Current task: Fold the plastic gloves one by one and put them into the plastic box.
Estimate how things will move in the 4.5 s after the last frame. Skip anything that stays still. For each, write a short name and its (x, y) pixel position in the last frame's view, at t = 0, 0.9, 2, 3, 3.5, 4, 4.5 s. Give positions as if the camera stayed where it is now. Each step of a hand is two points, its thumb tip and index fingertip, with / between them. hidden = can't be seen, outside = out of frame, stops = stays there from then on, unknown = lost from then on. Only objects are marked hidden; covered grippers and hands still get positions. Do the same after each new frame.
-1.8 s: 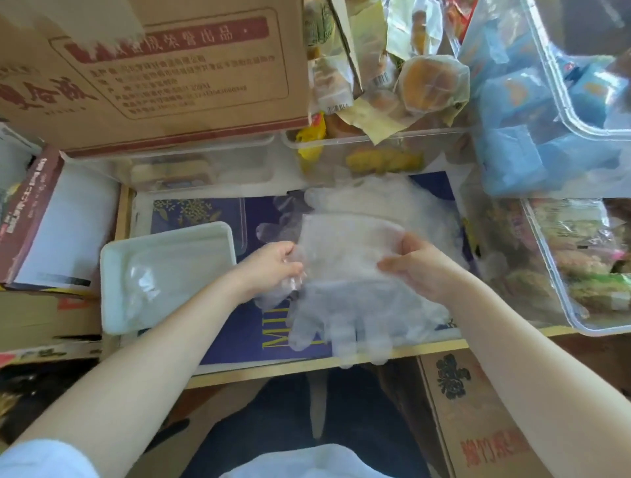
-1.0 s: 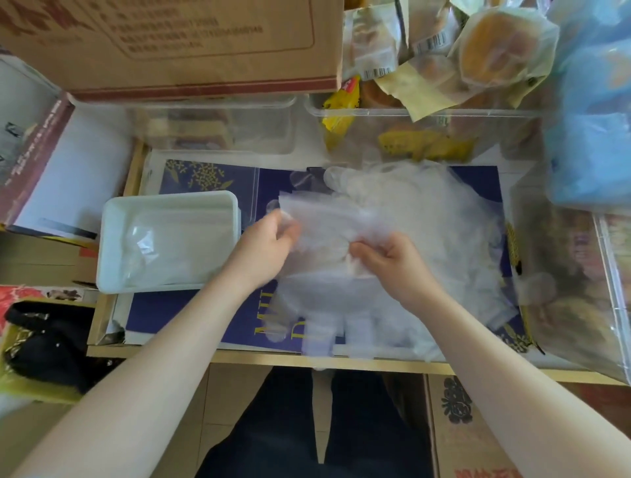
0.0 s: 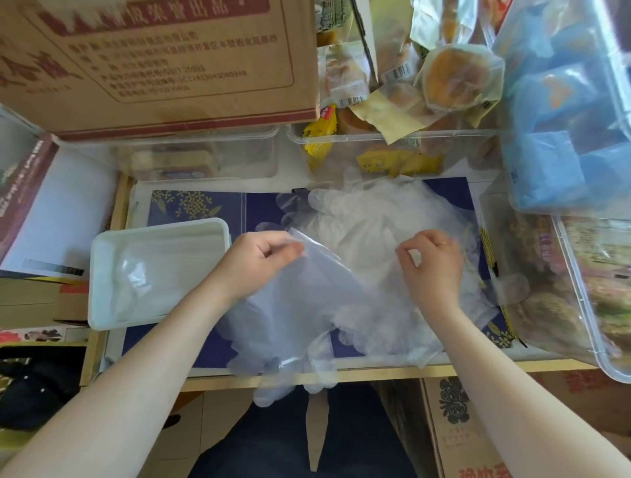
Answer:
clear plastic glove bunch: (291, 310) (353, 316) (363, 232) (328, 215) (341, 289) (316, 284) (305, 311)
left hand: (302, 244)/(312, 252) (382, 224)/(400, 222) (363, 163)/(364, 204) (303, 186)/(333, 182) (278, 281)/(293, 274) (290, 233)/(286, 246) (308, 250)/(314, 253)
right hand: (402, 248)/(403, 252) (409, 224)/(413, 223) (399, 176)/(371, 235) (404, 157)/(387, 168) (366, 268)/(366, 257) (387, 245)/(420, 215) (401, 240)/(404, 244)

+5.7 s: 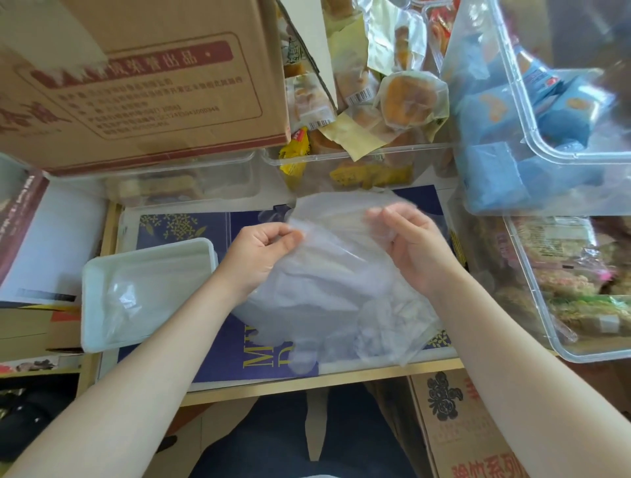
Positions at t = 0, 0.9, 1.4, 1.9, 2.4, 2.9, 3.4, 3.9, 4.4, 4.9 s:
clear plastic glove bunch: (311, 286) (257, 212) (291, 241) (296, 240) (319, 252) (328, 301) (320, 297) (331, 297) (327, 286) (309, 285)
left hand: (301, 235)/(307, 236) (220, 152)/(216, 174) (277, 178)/(272, 199) (280, 207)/(279, 197) (266, 208)/(279, 214) (275, 280)/(276, 280) (291, 266)/(279, 277) (289, 248)/(292, 262) (298, 250)/(296, 256) (298, 252)/(301, 261)
right hand: (382, 207)/(379, 216) (397, 162)/(384, 177) (317, 172)/(289, 202) (340, 155)/(354, 155) (348, 209)/(358, 224) (379, 259)/(381, 270) (363, 279)/(362, 285) (418, 252)/(402, 252) (443, 210)/(434, 181) (334, 260)/(333, 249)

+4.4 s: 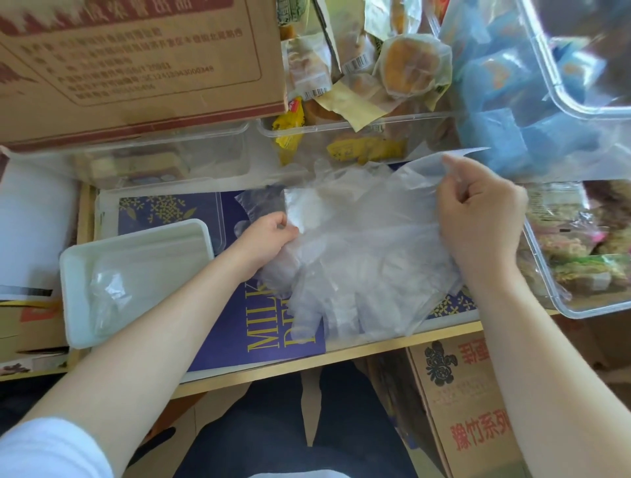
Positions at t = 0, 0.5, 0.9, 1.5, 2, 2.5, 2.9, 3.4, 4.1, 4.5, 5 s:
clear plastic glove bunch: (335, 261) (314, 263) (304, 275) (323, 257) (324, 262) (332, 249) (327, 234) (343, 211) (332, 238) (347, 243) (328, 259)
left hand: (299, 227)/(298, 234) (300, 229)/(304, 238) (285, 232)/(301, 236) (290, 253)/(306, 255) (294, 237)/(304, 225) (290, 245)/(291, 242) (302, 213)/(305, 218) (285, 203)/(293, 197) (277, 179)/(281, 190) (272, 198)/(270, 184) (296, 238)/(290, 242)
right hand: (457, 175)/(447, 147) (340, 235)/(337, 224) (284, 256)/(290, 246) (344, 233)/(351, 218) (346, 227)/(339, 236) (352, 233)/(354, 237) (355, 222)/(352, 232) (362, 228)/(354, 222) (402, 245)/(377, 247) (391, 214)/(351, 228) (373, 244)/(359, 247)

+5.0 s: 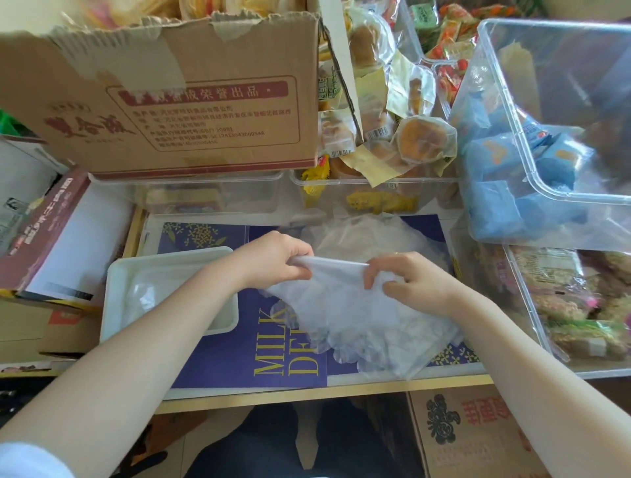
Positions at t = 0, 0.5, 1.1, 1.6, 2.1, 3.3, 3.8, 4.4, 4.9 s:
clear plastic glove bunch: (337, 293) (289, 301) (176, 306) (176, 294) (177, 286) stops
clear plastic glove: hidden hidden hidden hidden hidden hidden (355, 296) (350, 280) (319, 292)
left hand: (312, 272)/(306, 275) (279, 262)/(268, 221) (151, 264)/(164, 279) (162, 304)/(148, 283) (181, 311)/(187, 276) (322, 310)/(321, 283) (311, 279)/(312, 280) (328, 242)/(319, 243) (273, 265)/(272, 266)
right hand: (378, 284)/(365, 285) (301, 260)/(324, 269) (212, 292)/(213, 287) (229, 262)/(229, 256) (196, 328)/(195, 287) (374, 298)/(370, 292) (387, 282)/(386, 286) (345, 259)/(342, 270) (342, 265)/(346, 263)

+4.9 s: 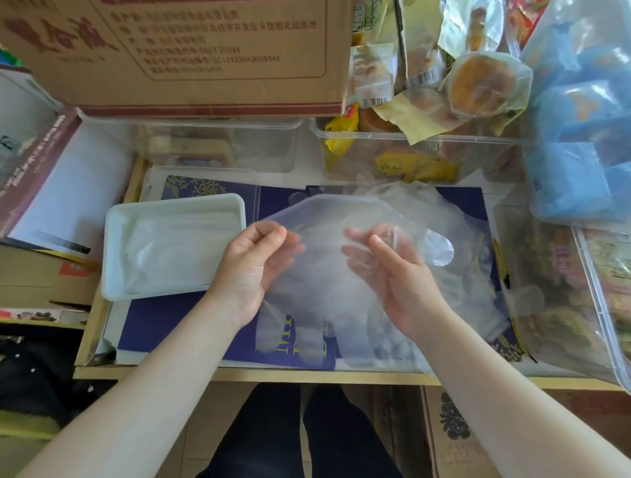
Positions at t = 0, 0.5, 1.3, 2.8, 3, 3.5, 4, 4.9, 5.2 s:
clear plastic glove: (335, 266) (237, 292) (246, 247) (351, 306) (359, 302) (354, 232) (401, 254) (346, 221) (308, 195)
clear plastic glove: hidden hidden (382, 188) (449, 319) (438, 312) (457, 255) (429, 248) (370, 215) (329, 189)
left hand: (283, 230)/(281, 231) (235, 233)/(233, 233) (287, 162)/(280, 179) (405, 250)/(437, 248) (402, 254)/(434, 258) (366, 198)/(388, 179) (396, 223)/(421, 204) (285, 215)/(296, 226) (263, 212)/(265, 200)
right hand: (365, 237)/(370, 235) (340, 274)/(349, 245) (443, 142)/(417, 153) (527, 206)/(507, 175) (453, 225)/(468, 232) (452, 210)/(468, 235) (438, 220)/(422, 218) (446, 122)/(439, 155) (398, 107)/(404, 129)

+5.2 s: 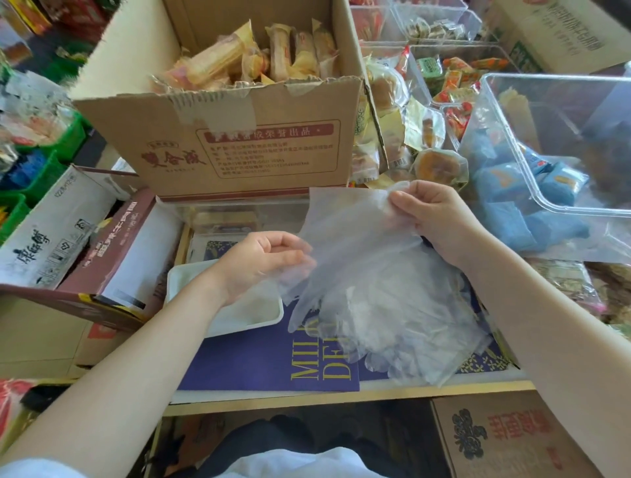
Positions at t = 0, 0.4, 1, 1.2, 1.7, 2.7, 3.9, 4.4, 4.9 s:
clear plastic glove: (340, 246) (307, 242) (261, 191) (264, 187) (290, 227) (307, 254) (318, 314) (321, 302) (309, 307)
clear plastic glove: (353, 241) (337, 238) (354, 223) (332, 223) (303, 223) (315, 254) (321, 314) (324, 302) (312, 308)
clear plastic glove: hidden hidden hidden hidden hidden hidden hidden (383, 282) (352, 276)
left hand: (315, 259)/(311, 251) (288, 207)/(301, 214) (222, 173)/(244, 168) (237, 176)/(260, 171) (288, 223)/(313, 219) (296, 257)/(299, 247) (299, 265)/(301, 270) (298, 250)/(297, 259) (328, 243)/(324, 267)
right hand: (389, 192)/(394, 205) (376, 192)/(366, 209) (414, 180)/(399, 189) (384, 177)/(373, 184) (296, 210)/(294, 220) (354, 223)/(354, 230) (391, 289)/(399, 276) (399, 257)/(397, 260) (346, 283)/(347, 289)

